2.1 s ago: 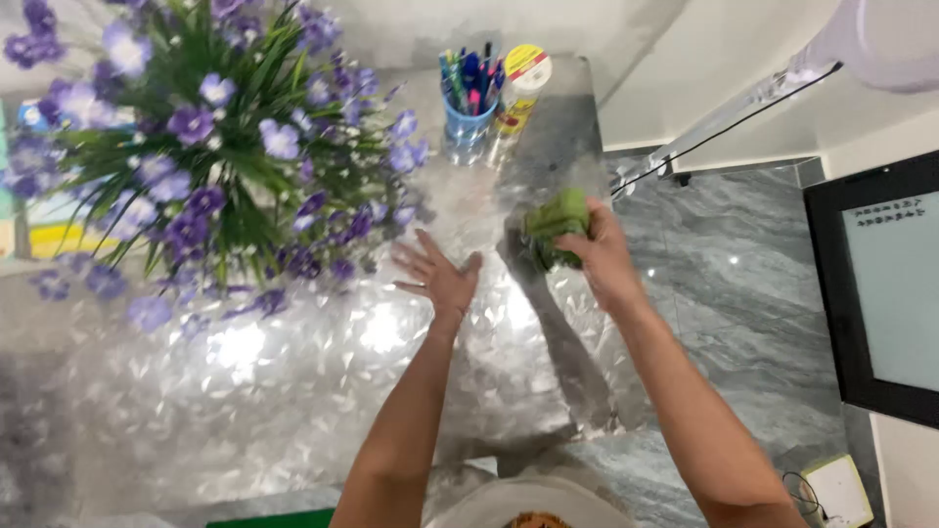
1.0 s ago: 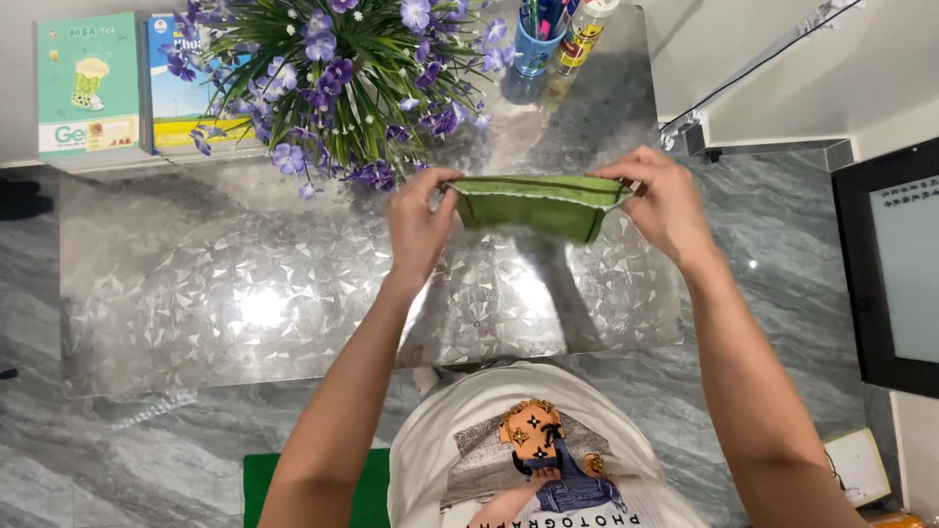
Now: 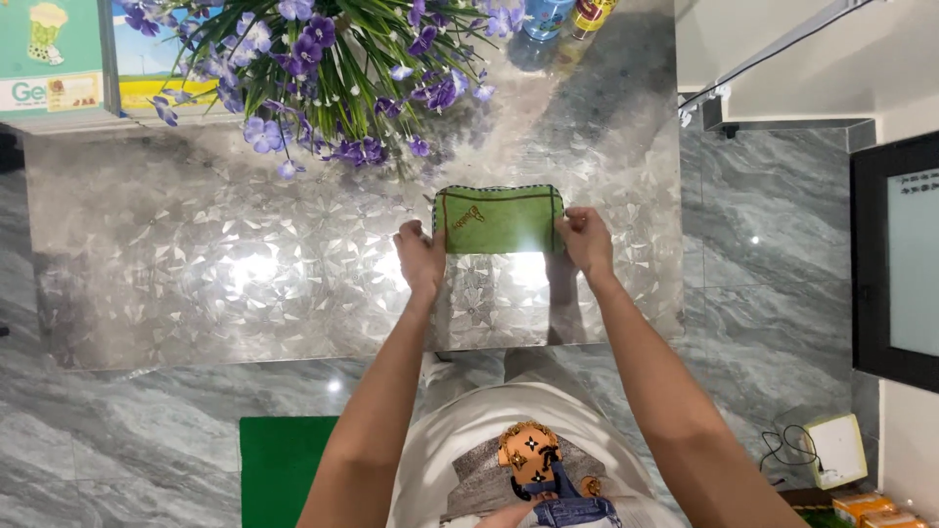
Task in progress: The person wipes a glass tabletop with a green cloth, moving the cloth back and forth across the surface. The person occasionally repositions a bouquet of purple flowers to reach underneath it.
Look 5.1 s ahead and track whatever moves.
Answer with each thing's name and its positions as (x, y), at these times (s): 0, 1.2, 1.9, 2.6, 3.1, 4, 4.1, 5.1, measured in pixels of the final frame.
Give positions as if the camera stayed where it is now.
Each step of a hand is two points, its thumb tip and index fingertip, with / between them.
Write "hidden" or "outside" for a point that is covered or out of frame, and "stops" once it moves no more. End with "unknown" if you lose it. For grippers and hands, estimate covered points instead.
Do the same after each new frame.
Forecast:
green cloth: (499, 220) (459, 235) (441, 242) (361, 262) (193, 262) (77, 246) (106, 256) (196, 294)
left hand: (446, 231)/(422, 226) (442, 275)/(422, 260) (480, 279)/(458, 246) (397, 252)/(364, 237) (220, 240)/(177, 236) (101, 220)/(51, 226) (131, 228)/(81, 236) (214, 262)/(170, 277)
right hand: (554, 222)/(565, 214) (481, 217)/(483, 203) (465, 219)/(456, 206) (391, 221)/(384, 195) (301, 195)/(295, 161) (292, 192)/(283, 159) (294, 191)/(285, 159) (303, 196)/(290, 163)

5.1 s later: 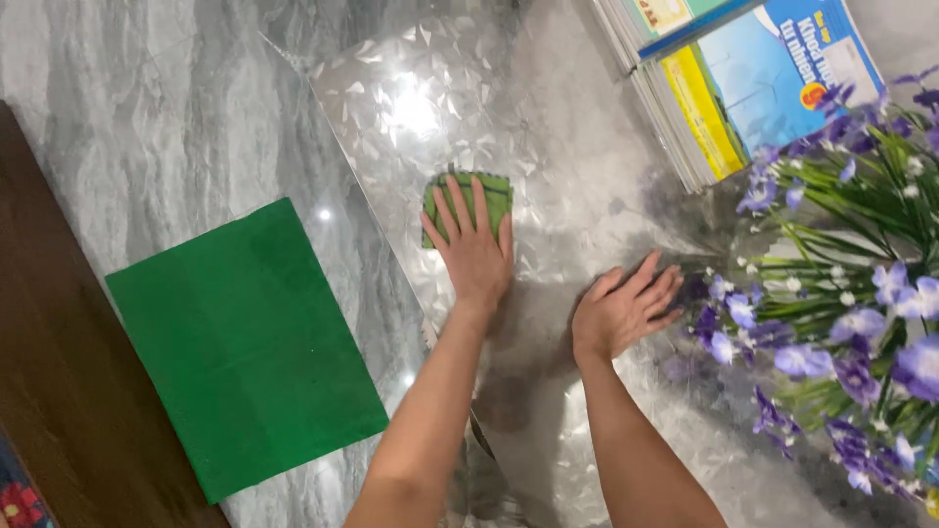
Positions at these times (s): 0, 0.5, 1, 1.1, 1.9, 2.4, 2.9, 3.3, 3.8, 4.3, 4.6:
green cloth: (467, 211) (422, 70) (430, 117) (433, 144) (445, 249) (375, 109) (370, 107) (423, 230) (454, 290) (421, 172) (400, 108)
left hand: (511, 216)/(476, 178) (464, 69)/(428, 31) (472, 122)/(437, 83) (475, 150)/(440, 112) (485, 250)/(451, 215) (414, 104)/(372, 71) (412, 108)/(372, 73) (467, 237)/(430, 201) (495, 292)/(461, 258) (462, 178)/(428, 139) (441, 109)/(405, 71)
right hand: (617, 272)/(656, 254) (623, 273)/(659, 255) (607, 262)/(658, 252) (602, 262)/(650, 247) (519, 207)/(547, 169) (521, 209)/(545, 173) (523, 205)/(546, 170) (520, 207)/(547, 173) (519, 207)/(546, 172) (522, 211)/(547, 175) (524, 214)/(548, 178)

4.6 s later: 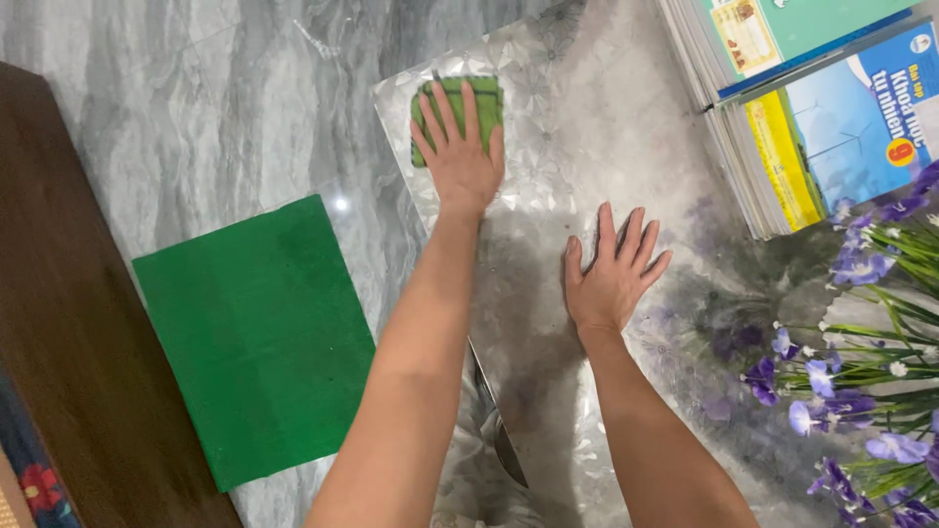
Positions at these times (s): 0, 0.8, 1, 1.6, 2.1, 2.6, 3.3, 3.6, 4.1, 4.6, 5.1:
green cloth: (456, 122) (486, 218) (500, 273) (508, 222) (503, 80) (480, 122) (530, 68) (603, 20) (579, 36) (442, 112) (457, 93)
left hand: (499, 126)/(465, 84) (530, 229)/(495, 191) (543, 283)/(509, 242) (547, 229)/(518, 190) (543, 89)/(519, 44) (506, 150)/(500, 100) (551, 110)/(565, 55) (620, 62)/(640, 8) (593, 77)/(611, 24) (456, 156)/(469, 105) (476, 137)/(490, 87)
right hand: (576, 240)/(605, 206) (574, 235)/(606, 202) (574, 235)/(606, 201) (579, 241)/(607, 207) (583, 241)/(608, 208) (585, 236)/(611, 203) (583, 237)/(607, 204) (585, 237)/(612, 204) (605, 231)/(650, 207) (595, 234)/(649, 210) (603, 229)/(654, 210)

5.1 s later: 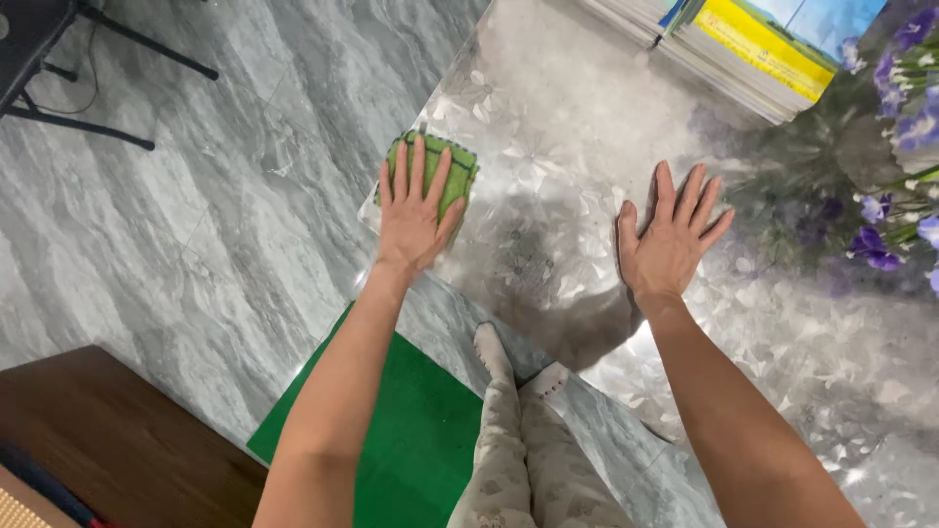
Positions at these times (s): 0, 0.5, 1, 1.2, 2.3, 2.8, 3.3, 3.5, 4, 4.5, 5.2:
green cloth: (427, 176) (520, 53) (532, 44) (512, 108) (517, 174) (591, 86) (585, 102) (552, 168) (497, 274) (578, 186) (643, 102)
left hand: (465, 200)/(450, 151) (555, 81)/(550, 26) (568, 74)/(560, 19) (546, 139)/(538, 86) (551, 202)/(545, 152) (623, 116)/(622, 64) (618, 132)/(616, 79) (582, 199)/(578, 149) (527, 297)/(522, 253) (608, 214)/(611, 166) (672, 133)/(677, 80)
right hand: (626, 207)/(662, 163) (629, 203)/(664, 164) (631, 199)/(664, 162) (633, 200)/(665, 162) (627, 203)/(663, 162) (630, 201)/(664, 163) (632, 202)/(663, 165) (632, 202)/(662, 166) (627, 201)/(661, 164) (658, 204)/(687, 167) (661, 209)/(688, 169)

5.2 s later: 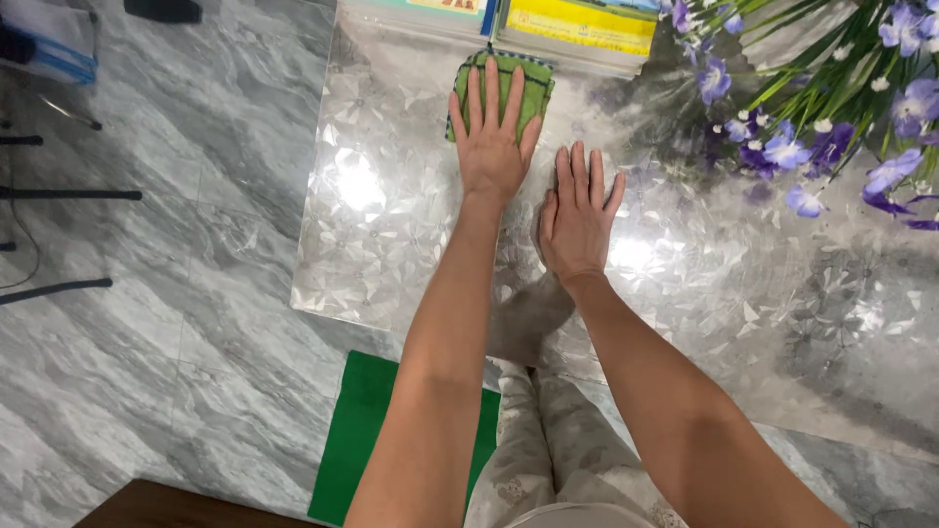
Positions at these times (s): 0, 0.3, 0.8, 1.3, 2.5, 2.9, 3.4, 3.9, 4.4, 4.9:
green cloth: (500, 100) (494, 143) (480, 271) (492, 319) (567, 132) (556, 229) (546, 338) (572, 277) (616, 165) (626, 142)
left hand: (539, 117)/(521, 69) (533, 158)/(513, 114) (515, 283)/(494, 246) (527, 322)/(508, 289) (605, 152)/(590, 104) (592, 244)/(577, 202) (575, 348)/(564, 313) (604, 287)/(593, 248) (651, 182)/(641, 135) (660, 162)/(652, 113)
right hand: (553, 193)/(562, 148) (551, 192)/(561, 148) (551, 188)/(560, 147) (643, 225)/(670, 192) (653, 230)/(682, 194) (648, 226)/(681, 195) (646, 223)/(676, 192) (678, 228)/(722, 196) (677, 231)/(721, 200) (687, 234)/(722, 202)

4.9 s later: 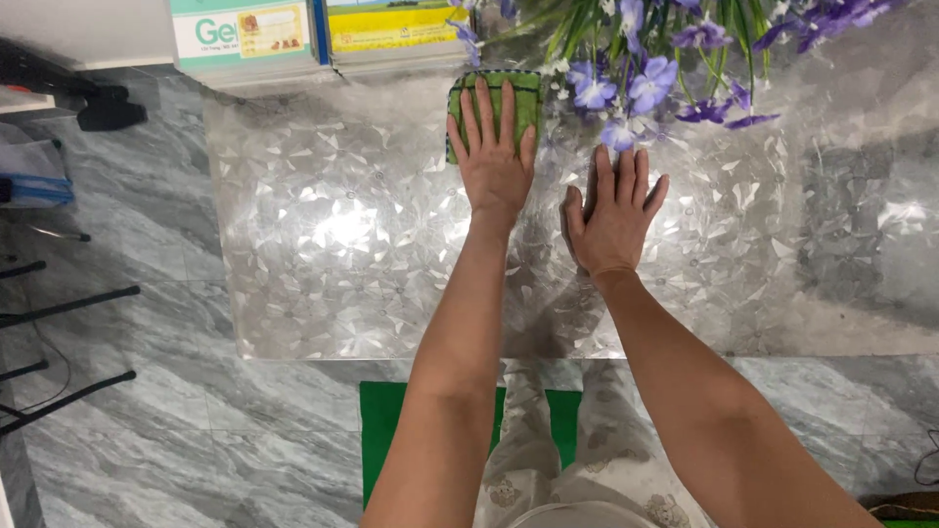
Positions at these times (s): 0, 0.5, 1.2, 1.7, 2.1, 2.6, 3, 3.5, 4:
green cloth: (493, 117) (509, 238) (531, 314) (547, 183) (536, 113) (554, 144) (576, 270) (588, 310) (605, 168)
left hand: (532, 127)/(507, 83) (544, 247)/(521, 212) (566, 316)/(542, 282) (582, 188)/(558, 150) (592, 149)/(554, 94) (595, 153)/(567, 113) (611, 281)/(591, 246) (624, 315)/(603, 280) (646, 177)/(622, 136)
right hand: (575, 189)/(601, 148) (574, 185)/(602, 144) (627, 185)/(646, 146) (649, 182)/(667, 139) (657, 183)/(671, 141) (656, 184)/(669, 142) (656, 183)/(669, 140) (672, 180)/(682, 141) (703, 178)/(730, 136)

